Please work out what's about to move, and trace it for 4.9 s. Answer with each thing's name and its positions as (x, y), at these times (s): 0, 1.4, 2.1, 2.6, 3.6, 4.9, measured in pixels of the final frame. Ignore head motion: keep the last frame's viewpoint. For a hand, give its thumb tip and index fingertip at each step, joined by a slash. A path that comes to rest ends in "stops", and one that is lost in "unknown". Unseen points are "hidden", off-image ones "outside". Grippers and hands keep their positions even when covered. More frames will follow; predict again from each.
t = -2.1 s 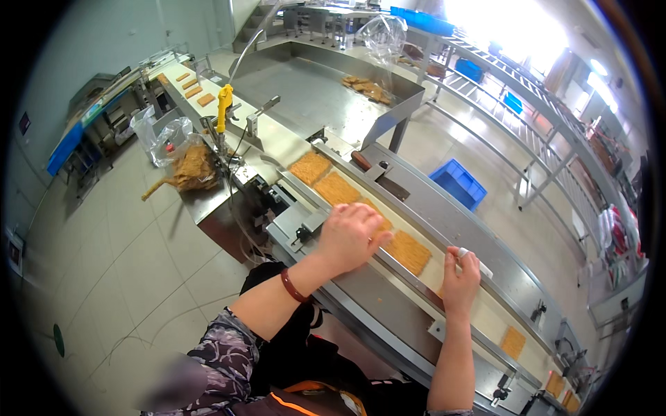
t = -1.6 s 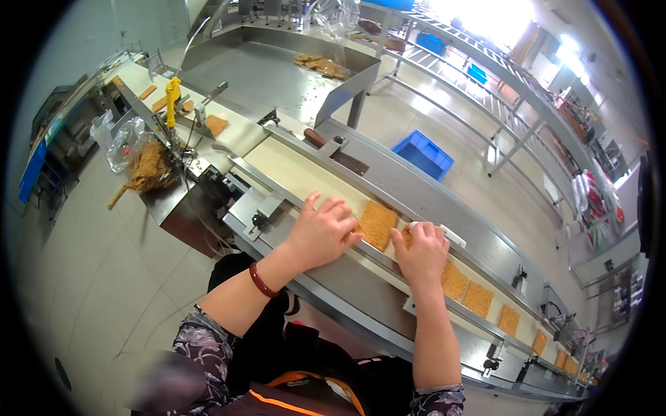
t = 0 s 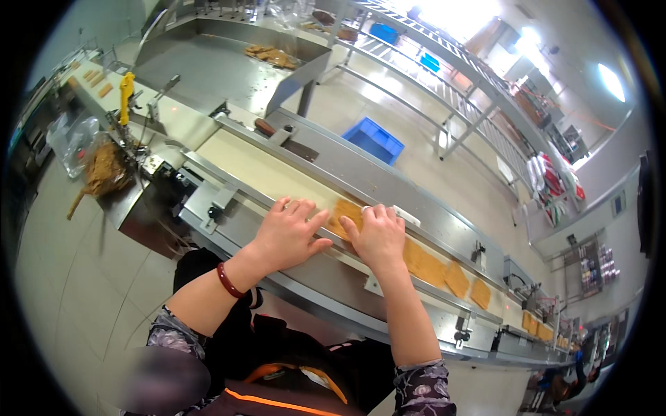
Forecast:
left hand: (329, 244)/(327, 216) (307, 210)/(298, 202) (305, 204)/(298, 204) (305, 203)/(297, 205) (303, 202)/(296, 203) (302, 212)/(297, 187)
right hand: (348, 223)/(365, 211) (356, 203)/(357, 201) (360, 203)/(360, 202) (360, 203)/(359, 201) (360, 205)/(360, 201) (391, 191)/(398, 186)

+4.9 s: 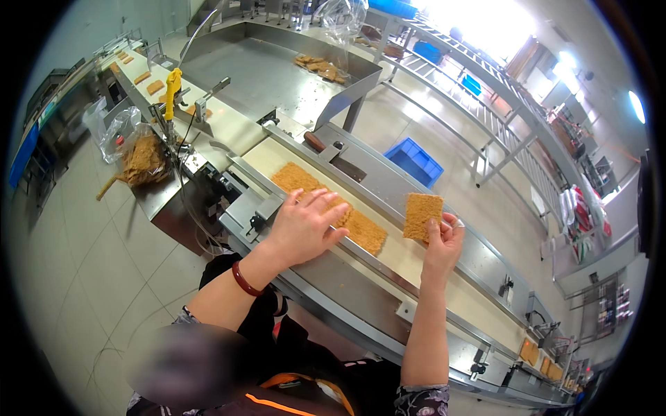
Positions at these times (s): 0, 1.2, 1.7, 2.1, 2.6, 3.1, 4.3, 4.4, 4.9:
left hand: (345, 231)/(342, 205) (342, 228)/(339, 214) (345, 226)/(340, 216) stops
right hand: (433, 219)/(439, 214) (406, 227)/(406, 227) stops

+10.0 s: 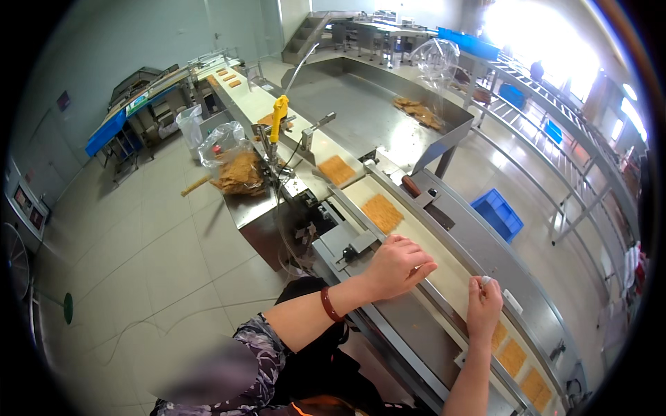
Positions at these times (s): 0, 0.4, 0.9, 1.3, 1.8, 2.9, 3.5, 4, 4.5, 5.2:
square golden cracker: hidden hidden (448, 278) (462, 277) hidden hidden hidden hidden hidden hidden
square golden cracker: hidden hidden (426, 254) (444, 258) (408, 232) (414, 241) hidden hidden hidden hidden
left hand: (433, 267)/(427, 265) (426, 253)/(421, 252) (420, 256)/(410, 238) (436, 266)/(434, 247) (399, 215)/(395, 204) (405, 226)/(404, 221) (416, 238)/(415, 234) (422, 246)/(422, 241) stops
right hand: (474, 282)/(473, 284) (472, 283)/(472, 283) (448, 284)/(464, 282) (468, 278)/(475, 266) (487, 282)/(487, 285) (472, 284)/(473, 285) (474, 287)/(478, 282) (480, 284)/(480, 280) stops

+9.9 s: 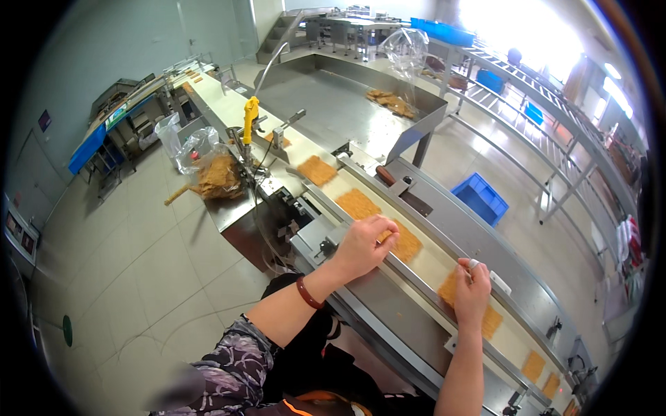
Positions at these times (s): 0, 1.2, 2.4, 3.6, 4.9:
small broken cracker piece: hidden hidden (506, 315) (426, 258) (423, 254)
square golden cracker: hidden hidden hidden (463, 290) (446, 282)
left hand: (395, 235)/(393, 230) (431, 312)/(440, 292) (440, 303)/(452, 283) (419, 263)/(422, 254) (415, 258)/(422, 249)
right hand: (461, 268)/(461, 264) (505, 347)/(518, 340) (513, 311)/(511, 303) (472, 291)/(476, 277) (457, 278)/(460, 269)

